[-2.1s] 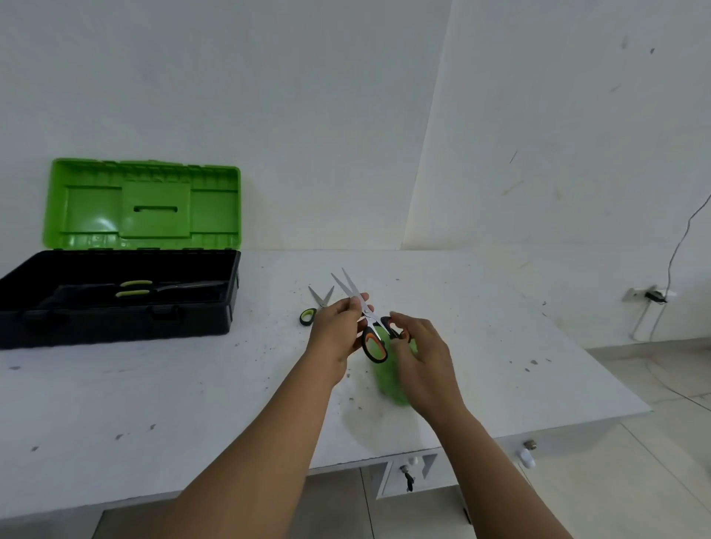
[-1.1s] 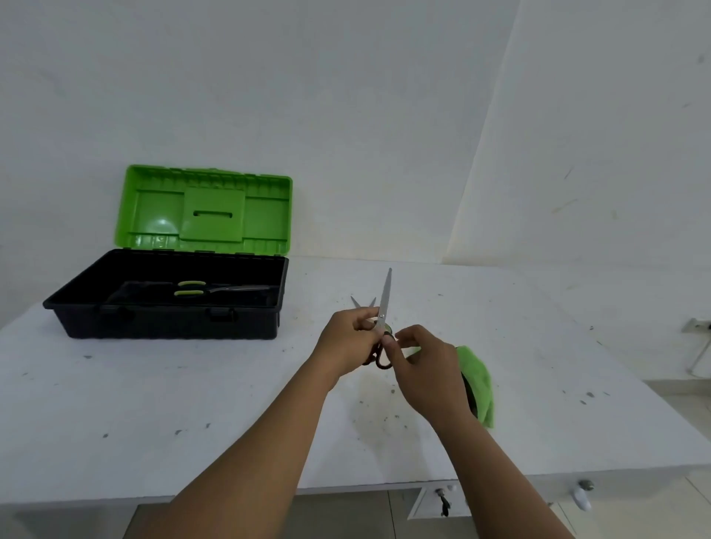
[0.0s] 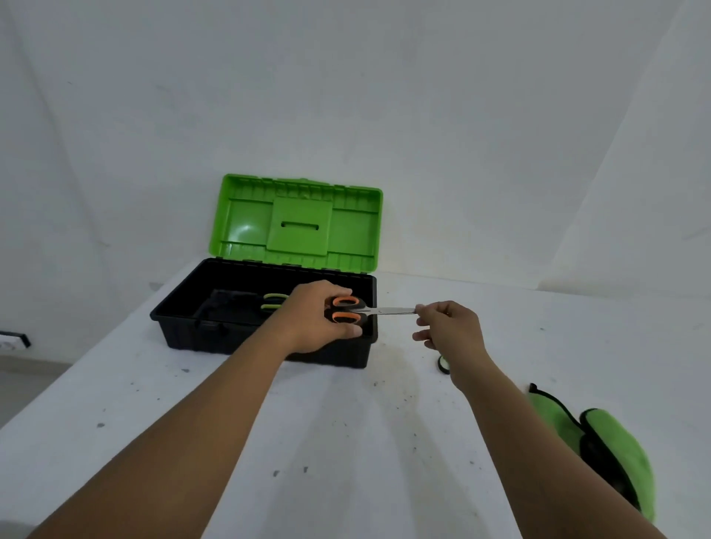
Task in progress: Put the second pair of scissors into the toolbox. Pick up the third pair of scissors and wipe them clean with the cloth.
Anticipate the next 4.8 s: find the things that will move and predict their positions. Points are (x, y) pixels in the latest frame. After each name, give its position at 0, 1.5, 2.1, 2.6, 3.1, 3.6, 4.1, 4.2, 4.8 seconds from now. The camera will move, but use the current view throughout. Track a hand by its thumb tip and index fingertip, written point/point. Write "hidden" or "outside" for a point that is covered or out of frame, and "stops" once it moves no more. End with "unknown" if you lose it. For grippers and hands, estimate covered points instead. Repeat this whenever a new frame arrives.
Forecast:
orange and black handled scissors: (367, 311) (301, 328) stops
green and black handled scissors: (444, 362) (444, 362) (444, 362) (444, 362) (444, 362) (444, 362) (481, 358) (491, 361) (584, 376)
left hand: (361, 331)/(351, 291) (283, 331)/(287, 315) (284, 332)/(285, 311) (296, 309)/(292, 300) (408, 339)/(405, 336) (467, 368)/(438, 349) (477, 376)/(462, 382) (492, 380)/(474, 384) (519, 400)/(514, 383)
right hand: (423, 309)/(421, 316) (367, 374)/(368, 380) (367, 375)/(369, 382) (372, 375)/(370, 375) (430, 393)/(430, 399) (507, 401)/(505, 402) (503, 397)/(523, 424) (503, 382)/(508, 420) (583, 375)/(577, 382)

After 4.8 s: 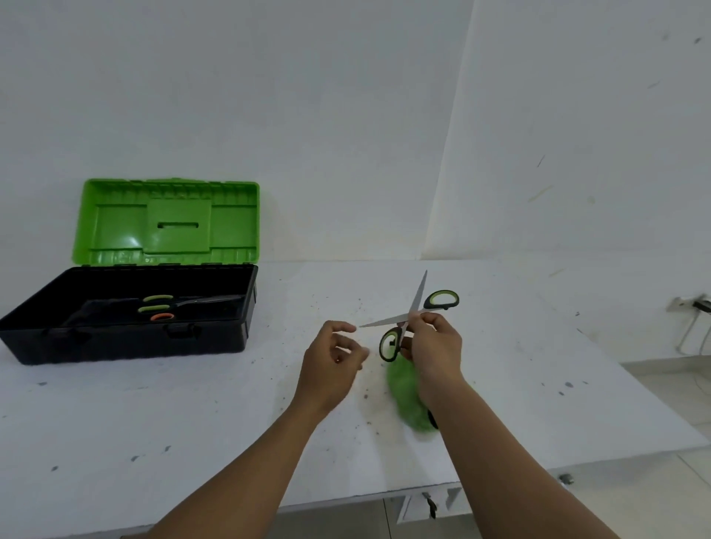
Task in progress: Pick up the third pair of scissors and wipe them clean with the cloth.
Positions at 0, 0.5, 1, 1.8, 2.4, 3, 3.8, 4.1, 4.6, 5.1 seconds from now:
green and black handled scissors: (410, 318) (464, 366) (411, 347) (393, 361) (405, 359) (391, 369) (392, 370) (394, 368) (400, 368) (394, 368)
green cloth with black trim: (409, 391) (428, 392) (393, 344) (398, 356) (408, 353) (398, 364) (392, 364) (393, 367) (396, 365) (386, 365)
left hand: (363, 347)/(356, 334) (402, 379)/(392, 376) (371, 325)/(388, 323) (399, 347)/(391, 336) (407, 338)/(366, 315) (388, 351)/(353, 334) (383, 351)/(340, 327) (391, 357)/(350, 329) (393, 353)/(353, 327) (380, 346)/(338, 324)
right hand: (411, 318)/(405, 324) (471, 364)/(468, 374) (414, 345)/(419, 365) (395, 363)/(396, 371) (407, 365)/(403, 371) (399, 372)/(397, 381) (397, 375)/(397, 385) stops

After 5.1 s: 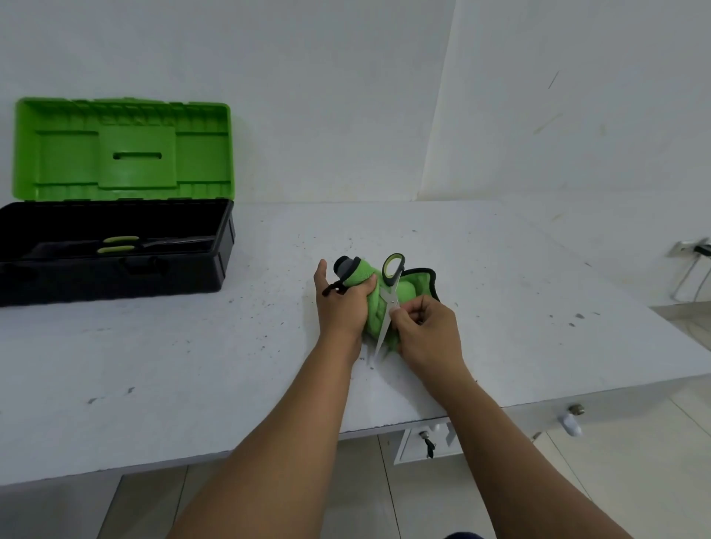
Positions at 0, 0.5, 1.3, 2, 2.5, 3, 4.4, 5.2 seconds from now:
green and black handled scissors: (390, 302) (395, 305) (414, 296) (396, 308) (421, 294) (416, 301) (423, 288) (440, 295)
green cloth with black trim: (381, 299) (381, 297) (393, 296) (384, 295) (397, 294) (407, 292) (407, 295) (402, 296)
left hand: (374, 279)/(325, 259) (368, 277)/(320, 259) (384, 274)/(376, 264) (372, 272)/(336, 254) (395, 275)/(387, 266) (405, 293)/(400, 268) (411, 298)/(393, 268) (399, 288)/(381, 262)
right hand: (397, 309)/(398, 320) (401, 314)/(403, 328) (417, 304)/(417, 317) (399, 313)/(404, 329) (421, 304)/(422, 319) (414, 304)/(414, 317) (429, 295)/(422, 309) (447, 259)/(445, 275)

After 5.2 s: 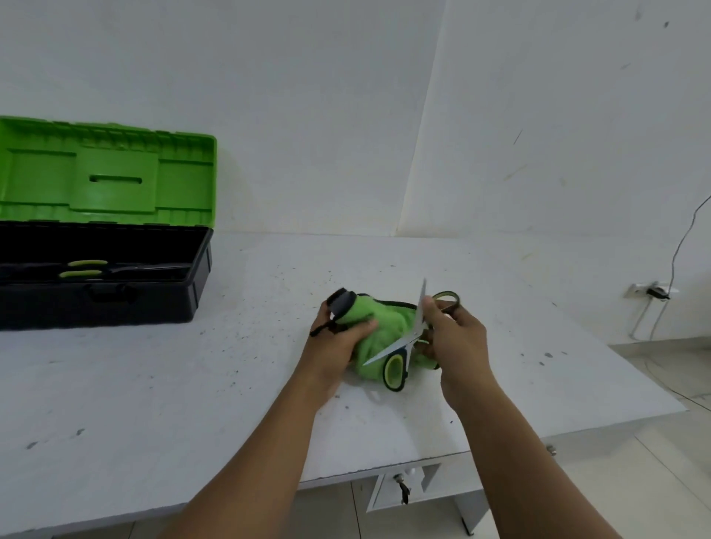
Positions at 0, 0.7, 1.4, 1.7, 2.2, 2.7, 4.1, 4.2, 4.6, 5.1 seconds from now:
green and black handled scissors: (417, 332) (427, 327) (422, 323) (413, 319) (401, 310) (398, 310) (388, 326) (379, 325) (380, 328) (372, 330)
green cloth with black trim: (380, 331) (379, 334) (382, 340) (381, 351) (372, 344) (365, 341) (375, 327) (367, 326) (371, 324) (363, 325)
left hand: (377, 324)/(360, 296) (377, 321)/(365, 302) (385, 337)/(382, 308) (385, 339)/(388, 307) (388, 334)/(370, 294) (381, 332)/(379, 307) (385, 321)/(366, 301) (378, 318)/(349, 295) (376, 321)/(344, 288) (361, 311)/(319, 287)
right hand: (424, 297)/(422, 313) (441, 321)/(441, 326) (416, 326)/(414, 336) (409, 326)/(418, 326) (408, 320)/(409, 314) (391, 322)/(402, 306) (389, 325)/(387, 329) (381, 325)/(381, 330) (385, 333)/(382, 333) (379, 338)/(377, 340)

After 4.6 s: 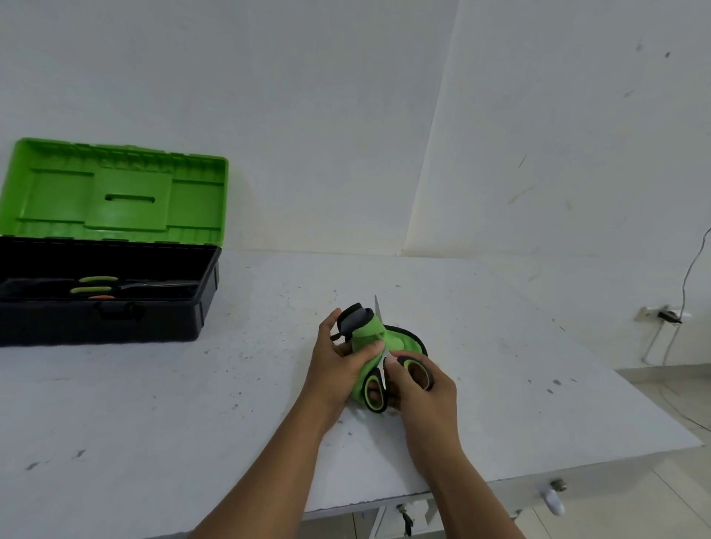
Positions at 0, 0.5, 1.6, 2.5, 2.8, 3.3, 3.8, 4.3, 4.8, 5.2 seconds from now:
green and black handled scissors: (384, 352) (377, 354) (379, 356) (392, 354) (388, 359) (379, 367) (395, 347) (389, 345) (383, 345) (383, 350)
green cloth with black trim: (375, 347) (368, 348) (369, 348) (369, 347) (360, 342) (356, 346) (371, 342) (362, 336) (361, 339) (363, 332)
left hand: (381, 344)/(349, 310) (365, 333)/(324, 308) (366, 334)/(328, 308) (379, 336)/(360, 315) (367, 327)/(353, 317) (351, 321)/(325, 315) (353, 333)/(361, 323) (355, 329)/(365, 320) (364, 332)/(366, 326) (347, 320)/(359, 322)
right hand: (389, 358)/(386, 357) (383, 363)/(381, 364) (384, 366)/(382, 365) (399, 365)/(396, 364) (393, 368)/(390, 368) (384, 373)/(381, 372) (398, 355)/(395, 355) (398, 354)/(396, 360) (393, 355)/(396, 362) (391, 357)/(394, 363)

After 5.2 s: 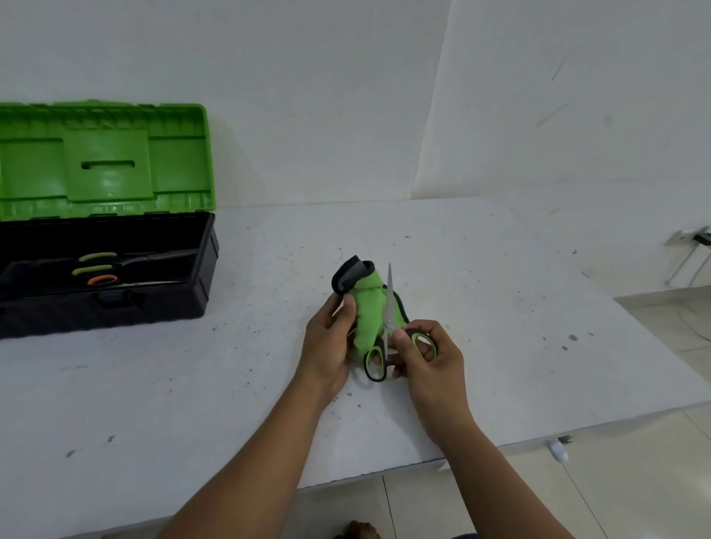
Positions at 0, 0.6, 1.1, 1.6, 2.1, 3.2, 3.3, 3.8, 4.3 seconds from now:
green and black handled scissors: (389, 323) (388, 341) (390, 341) (396, 341) (396, 333) (392, 329) (393, 331) (403, 335) (406, 333)
green cloth with black trim: (368, 303) (384, 313) (389, 310) (391, 313) (396, 304) (381, 303) (378, 306) (392, 305) (400, 307)
left hand: (350, 294)/(364, 291) (376, 307)/(344, 294) (379, 309)/(348, 300) (385, 316)/(358, 308) (377, 304)/(352, 294) (375, 308)/(345, 301) (377, 312)/(348, 306) (396, 312)/(342, 295) (396, 309)/(353, 302)
right hand: (398, 331)/(401, 336) (392, 332)/(396, 338) (396, 332)/(398, 336) (400, 332)/(402, 337) (402, 335)/(404, 338) (403, 326)/(416, 332) (412, 325)/(411, 335) (415, 327)/(401, 342) (414, 327)/(399, 345)

